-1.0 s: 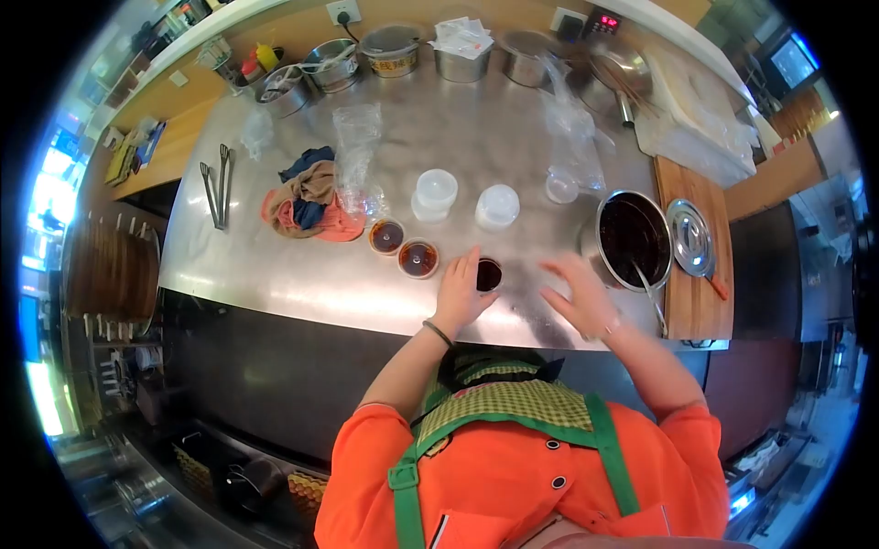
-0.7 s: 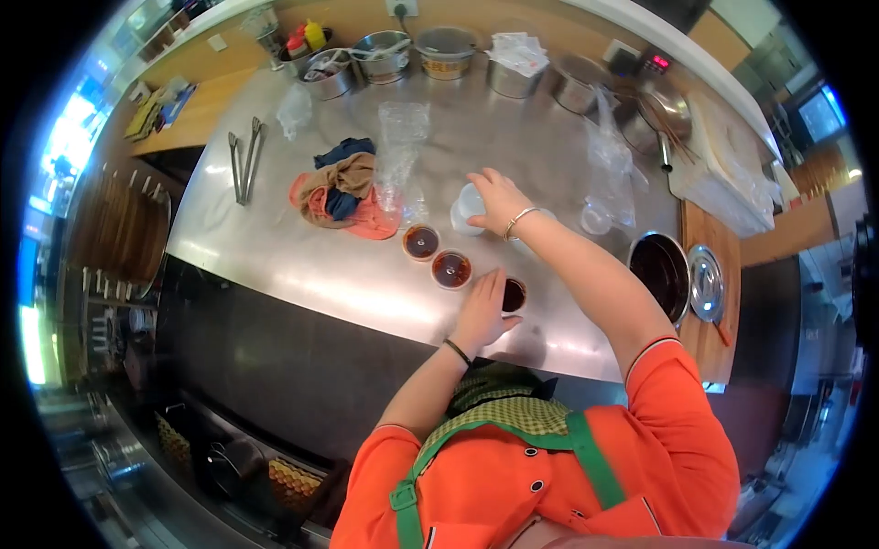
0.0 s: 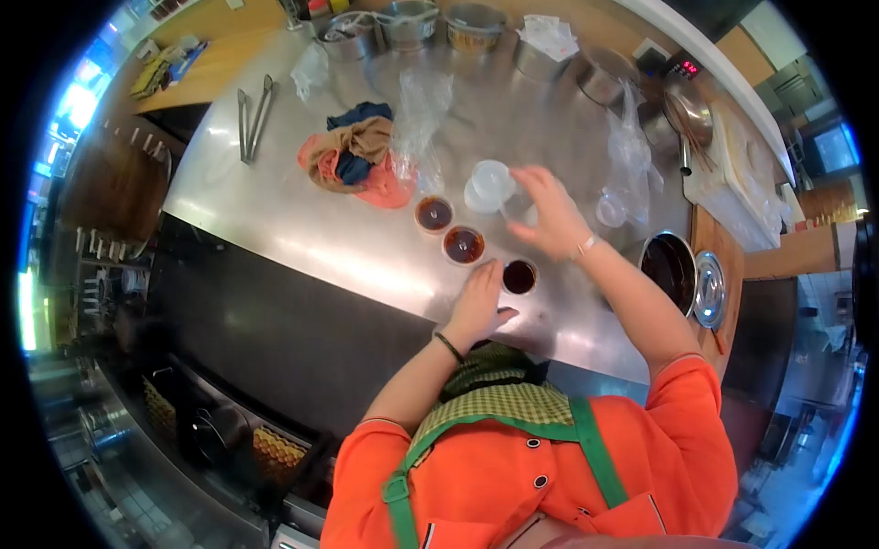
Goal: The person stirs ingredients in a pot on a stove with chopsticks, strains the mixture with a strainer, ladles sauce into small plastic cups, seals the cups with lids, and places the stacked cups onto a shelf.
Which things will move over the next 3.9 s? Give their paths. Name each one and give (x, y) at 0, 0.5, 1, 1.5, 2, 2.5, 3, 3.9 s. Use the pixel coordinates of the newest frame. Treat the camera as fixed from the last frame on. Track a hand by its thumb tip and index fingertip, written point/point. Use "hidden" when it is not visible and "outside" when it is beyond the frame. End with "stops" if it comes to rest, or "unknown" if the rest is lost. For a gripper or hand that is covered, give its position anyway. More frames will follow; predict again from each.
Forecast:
lidded plastic cup of chili sauce: (434, 214) (434, 214) (434, 214) (434, 214) (434, 213) (440, 229) (466, 245) (152, 334)
plastic cup of dark sauce: (519, 277) (519, 277) (519, 277) (516, 278) (462, 246) (471, 246) hidden hidden
small clear cup lid: (519, 210) (515, 275) (511, 269) (512, 271) (457, 241) (469, 241) hidden hidden
left hand: (512, 311)/(500, 263) (501, 311)/(498, 272) (495, 303)/(500, 271) (465, 302)/(466, 275) (434, 234)/(433, 195) (445, 249)/(437, 210) (468, 272)/(437, 221) (180, 346)/(150, 319)
right hand: (517, 228)/(519, 175) (515, 296)/(514, 253) (503, 296)/(501, 254) (506, 290)/(504, 247) (449, 266)/(449, 212) (476, 279)/(488, 209) (464, 273)/(475, 220) (190, 343)/(158, 309)

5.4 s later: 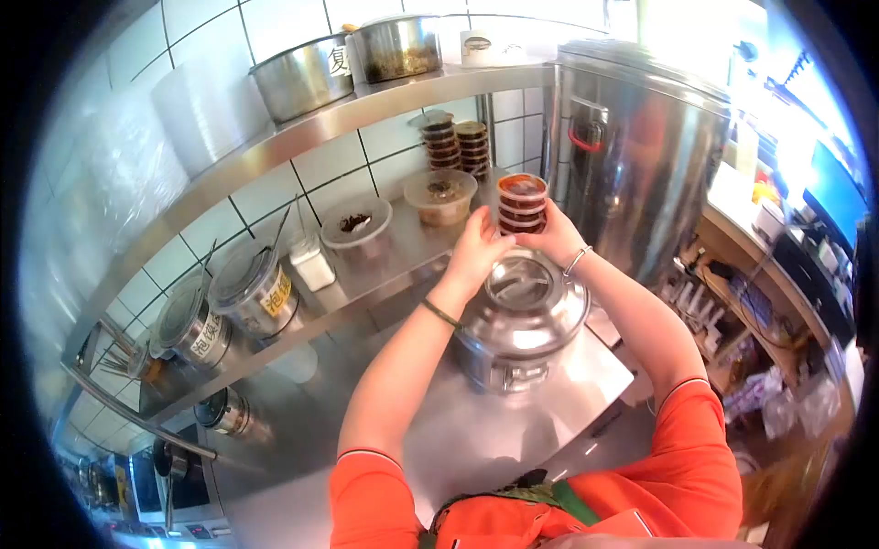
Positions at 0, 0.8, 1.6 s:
lidded plastic cup of chili sauce: (522, 192) (510, 152) (503, 137)
lidded plastic cup of chili sauce: (522, 225) (501, 188) (494, 177)
plastic cup of dark sauce: (522, 211) (500, 178) (492, 167)
translucent plastic lid: (430, 119) hidden (482, 142)
left hand: (509, 239)/(486, 209) (437, 126)/(429, 112) (456, 172)/(456, 160)
right hand: (513, 239)/(527, 205) (500, 195)/(507, 172) (522, 204)/(530, 170)

